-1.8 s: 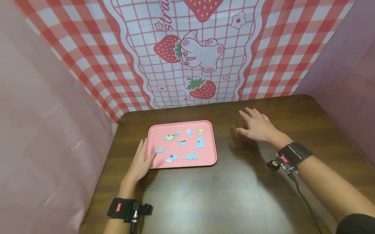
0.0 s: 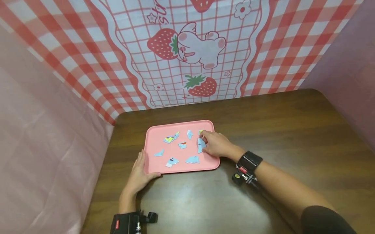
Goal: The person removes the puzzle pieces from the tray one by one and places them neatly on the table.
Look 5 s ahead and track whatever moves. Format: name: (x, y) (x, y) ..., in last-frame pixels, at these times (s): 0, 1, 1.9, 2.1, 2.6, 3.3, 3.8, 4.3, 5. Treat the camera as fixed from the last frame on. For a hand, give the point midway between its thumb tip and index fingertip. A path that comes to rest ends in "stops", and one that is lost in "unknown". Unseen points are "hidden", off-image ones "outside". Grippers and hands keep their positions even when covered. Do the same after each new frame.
light blue puzzle piece with small dark mark: (201, 145) (220, 129) (225, 129) stops
right hand: (204, 144) (225, 124) (230, 125) (230, 126) (229, 125) (213, 129) (196, 157) stops

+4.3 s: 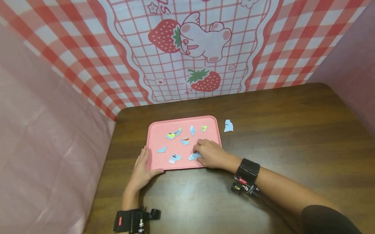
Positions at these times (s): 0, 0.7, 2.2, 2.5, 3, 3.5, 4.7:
plain light blue jagged puzzle piece: (195, 156) (195, 156) (233, 125) (241, 123) (242, 123) (242, 124) hidden
right hand: (199, 156) (200, 154) (237, 123) (245, 121) (247, 121) (248, 122) (232, 120)

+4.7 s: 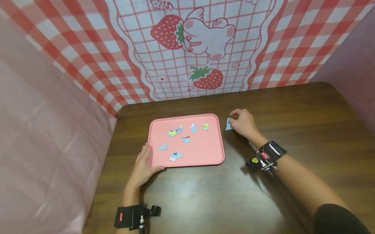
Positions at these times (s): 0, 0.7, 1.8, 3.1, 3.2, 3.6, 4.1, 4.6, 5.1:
small yellow and blue puzzle piece: (206, 127) (206, 127) (206, 128) (231, 120) (233, 119) (240, 120) (256, 119) (258, 122) (258, 122)
right hand: (234, 118) (211, 123) (210, 125) (236, 117) (237, 117) (243, 116) (260, 117) (262, 119) (263, 119)

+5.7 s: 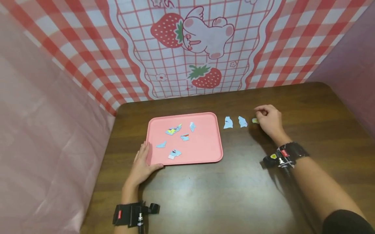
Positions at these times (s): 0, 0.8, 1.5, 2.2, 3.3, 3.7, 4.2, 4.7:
light blue puzzle piece with white tip: (192, 127) (192, 127) (192, 127) (193, 126) (203, 123) (208, 122) (218, 118) (228, 117)
right hand: (259, 111) (217, 121) (196, 125) (196, 126) (206, 120) (212, 118) (222, 116) (232, 115)

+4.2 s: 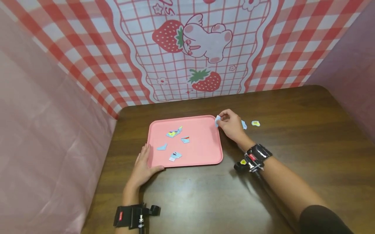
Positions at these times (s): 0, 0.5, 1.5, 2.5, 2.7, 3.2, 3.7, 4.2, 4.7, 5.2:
light blue puzzle piece with white tip: (217, 121) (227, 119) (248, 118) (268, 121) stops
right hand: (221, 119) (231, 117) (251, 114) (272, 118) (271, 118) (270, 121) (271, 121) (271, 119) (266, 117) (239, 120)

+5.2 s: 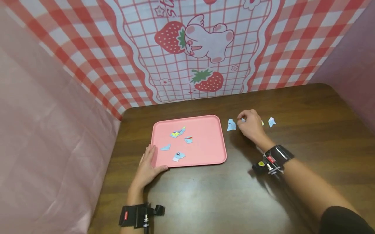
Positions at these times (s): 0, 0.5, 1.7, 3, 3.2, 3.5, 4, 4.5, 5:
light blue puzzle piece with red stripe: (189, 140) (189, 140) (188, 140) (195, 136) (200, 133) (210, 132) (228, 132) (235, 143) (235, 145)
right hand: (242, 120) (216, 129) (191, 140) (199, 133) (204, 131) (215, 130) (233, 131) (240, 141) (240, 143)

